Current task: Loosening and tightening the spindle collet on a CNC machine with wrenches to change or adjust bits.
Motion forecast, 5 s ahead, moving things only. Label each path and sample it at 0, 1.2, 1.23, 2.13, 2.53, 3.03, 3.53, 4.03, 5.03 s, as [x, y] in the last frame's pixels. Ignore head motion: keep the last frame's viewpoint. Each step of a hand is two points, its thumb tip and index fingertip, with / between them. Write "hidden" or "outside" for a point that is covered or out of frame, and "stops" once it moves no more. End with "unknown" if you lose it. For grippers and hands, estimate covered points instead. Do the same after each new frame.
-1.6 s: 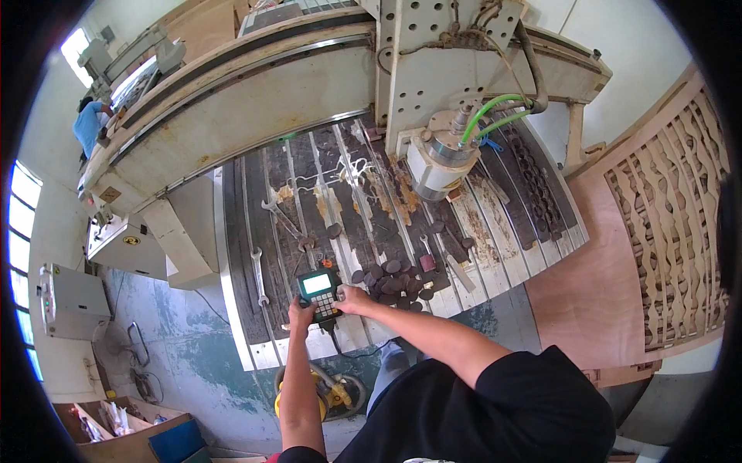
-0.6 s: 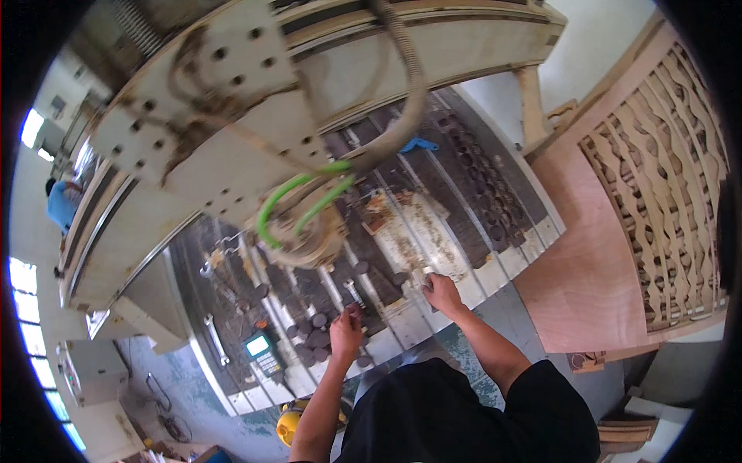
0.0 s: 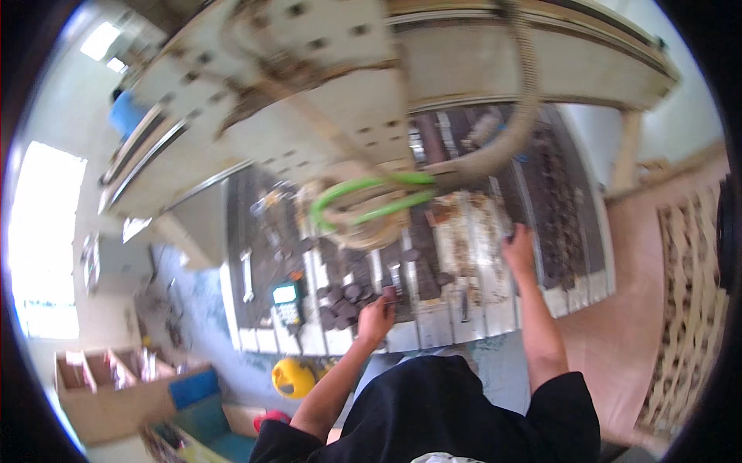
silver open-end wrench: [247, 275] [246, 277] [248, 276] [375, 304] [403, 256] [407, 248] [411, 247] [410, 274] [395, 291]
left hand: [391, 307]/[387, 304] [248, 288]/[247, 291] [252, 289]/[250, 290] [379, 337]/[378, 334] [382, 258]/[374, 244] [392, 234]/[389, 218] [394, 236]/[391, 222] [338, 249]/[326, 241] [292, 269]/[288, 267]
right hand: [506, 237]/[517, 225] [462, 347]/[468, 346] [456, 346]/[463, 345] [378, 312]/[380, 306] [407, 262]/[409, 259] [411, 250]/[414, 249] [410, 249]/[413, 247] [400, 250]/[401, 251] [391, 332]/[397, 317]

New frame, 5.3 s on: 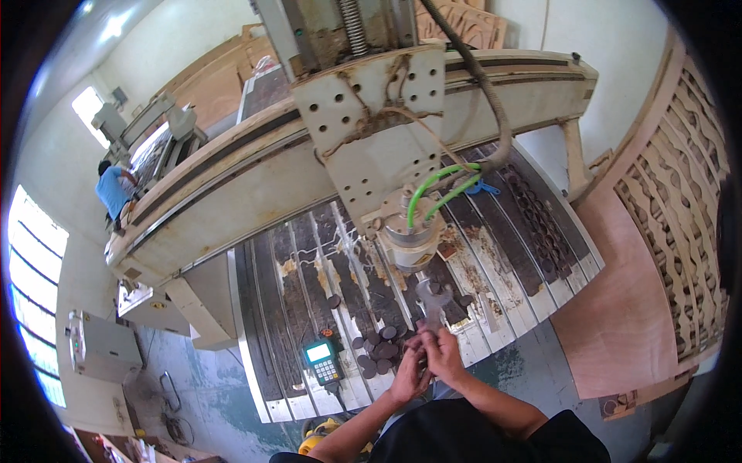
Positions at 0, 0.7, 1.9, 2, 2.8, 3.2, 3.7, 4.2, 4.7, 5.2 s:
silver open-end wrench: [427, 307] [406, 298] [407, 302] [407, 301] [383, 301] [385, 302] [390, 303] [398, 310] [384, 302] [394, 300]
large dull steel wrench: [432, 318] [435, 301] [424, 315] [420, 315] [390, 306] [391, 308] [395, 308] [398, 308] [402, 308] [421, 290]
left hand: [428, 364]/[420, 347] [405, 306]/[404, 318] [410, 316]/[408, 318] [412, 317]/[408, 317] [386, 322]/[370, 311] [389, 318]/[374, 312] [389, 321]/[379, 316] [401, 330]/[389, 320] [390, 310]/[384, 314] [396, 311]/[391, 317]
right hand: [423, 336]/[419, 335] [434, 305]/[435, 299] [413, 294]/[407, 302] [410, 295]/[404, 303] [379, 285]/[381, 291] [382, 286]/[384, 290] [385, 286]/[387, 291] [393, 287]/[391, 296] [404, 306]/[407, 309] [414, 286]/[417, 290]

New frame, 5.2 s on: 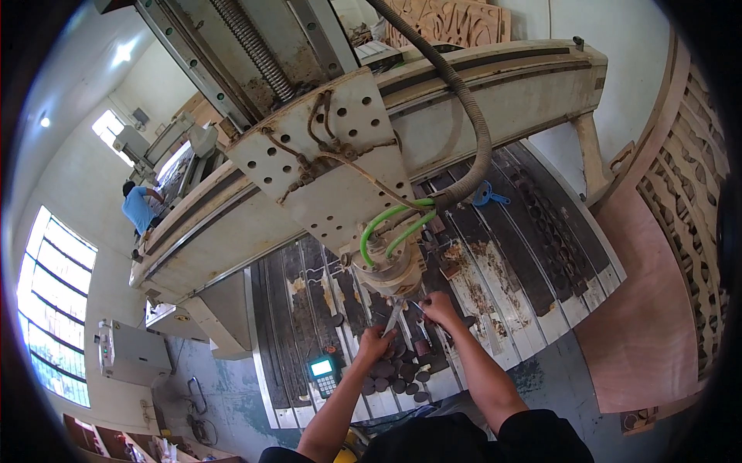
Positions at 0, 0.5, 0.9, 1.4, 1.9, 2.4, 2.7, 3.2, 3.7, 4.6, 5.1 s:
silver open-end wrench: [392, 321] [403, 320] [392, 318] [389, 321] [405, 326] [428, 312] [423, 316] [340, 281] [377, 305] [391, 314] [402, 332]
large dull steel wrench: [424, 309] [421, 322] [403, 336] [396, 335] [399, 330] [402, 323] [424, 351] [437, 292] [437, 310] [466, 319] [488, 302]
left hand: [396, 331]/[393, 335] [411, 335]/[401, 335] [418, 353]/[373, 325] [406, 346]/[379, 327] [407, 349]/[396, 332] [442, 329]/[436, 328] [435, 323]/[436, 330] [360, 294]/[357, 287] [376, 310]/[368, 308] [393, 318]/[386, 320] [402, 342]/[397, 347]
right hand: [418, 304]/[423, 308] [418, 307]/[415, 311] [403, 307]/[391, 309] [392, 303]/[390, 309] [399, 301]/[398, 309] [416, 299]/[394, 310] [423, 319]/[410, 326] [435, 297]/[442, 296] [429, 299]/[428, 301] [465, 301]/[466, 299] [489, 283]/[491, 282]

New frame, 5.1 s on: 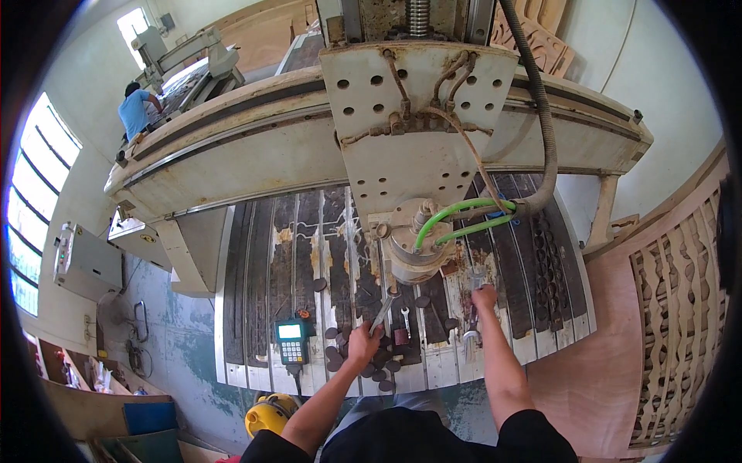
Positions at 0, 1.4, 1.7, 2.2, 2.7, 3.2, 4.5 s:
silver open-end wrench: [381, 315] hidden hidden [397, 302] [397, 302] [429, 297] [391, 298]
large dull steel wrench: [474, 310] hidden hidden [489, 299] [489, 299] [489, 299] [487, 305]
maroon sanding drum: [400, 337] [400, 337] [400, 337] [400, 337] [416, 335] [451, 358] [451, 358]
left hand: [382, 325]/[373, 329] [419, 277]/[412, 263] [417, 284]/[413, 269] [388, 308]/[376, 303] [410, 322]/[406, 328] [415, 285]/[410, 279] [388, 305]/[389, 318]
right hand: [476, 291]/[477, 291] [416, 277]/[418, 264] [416, 280]/[420, 266] [432, 304]/[436, 297] [415, 309]/[414, 309] [434, 301]/[432, 308] [483, 319]/[491, 311]

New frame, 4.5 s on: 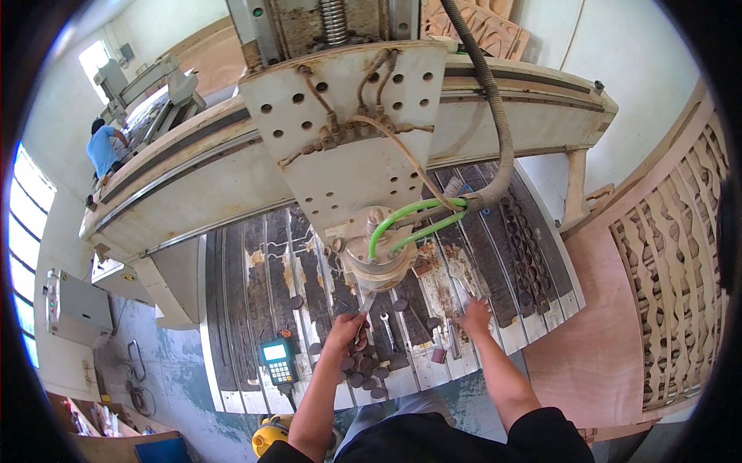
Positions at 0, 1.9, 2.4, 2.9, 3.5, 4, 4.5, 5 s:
silver open-end wrench: [366, 307] [355, 306] [359, 301] [377, 313] [390, 331] stops
large dull steel wrench: [466, 299] [418, 312] [419, 311] [392, 337] [475, 304] [471, 303] [467, 308] [467, 308]
dark collet nut: hidden hidden hidden hidden hidden hidden [339, 313] [354, 320]
left hand: [364, 314]/[367, 326] [351, 312]/[339, 308] [359, 305]/[355, 320] [385, 314]/[390, 322] [383, 333]/[380, 338] [374, 290]/[368, 279] [347, 322]/[343, 318] [361, 324]/[356, 320]
right hand: [464, 312]/[471, 303] [418, 314]/[423, 313] [411, 317]/[411, 318] [390, 341]/[382, 338] [478, 316]/[482, 307] [475, 324]/[478, 313] [452, 323]/[456, 312] [396, 319]/[400, 312]

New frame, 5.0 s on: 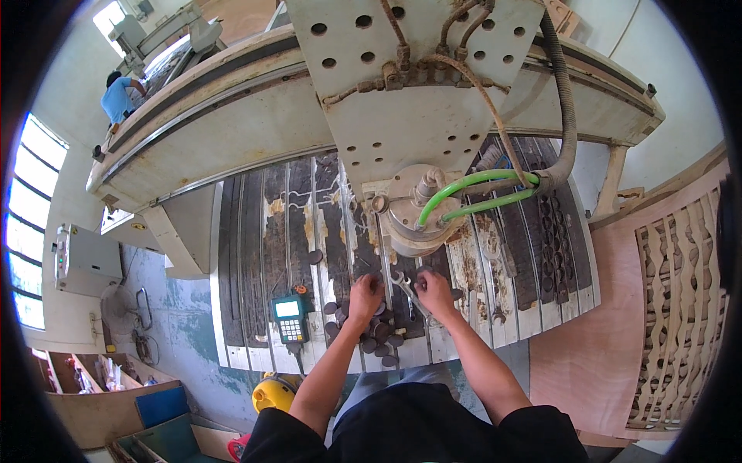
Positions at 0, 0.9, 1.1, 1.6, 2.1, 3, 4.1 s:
dark collet nut: [373, 281] hidden hidden hidden [358, 289] [350, 366] [368, 389]
thin router bit: hidden [368, 262] [366, 263] [379, 250] [431, 343] [352, 391] [374, 393]
left hand: [380, 286]/[375, 282] [345, 346]/[342, 343] [332, 359]/[330, 356] [336, 366]/[334, 363] [372, 306]/[368, 296] [348, 371]/[338, 367] [359, 385]/[366, 384]
right hand: [417, 285]/[421, 279] [391, 303]/[395, 295] [375, 276]/[378, 268] [376, 260]/[377, 259] [432, 341]/[432, 337] [368, 385]/[366, 381] [382, 390]/[379, 385]

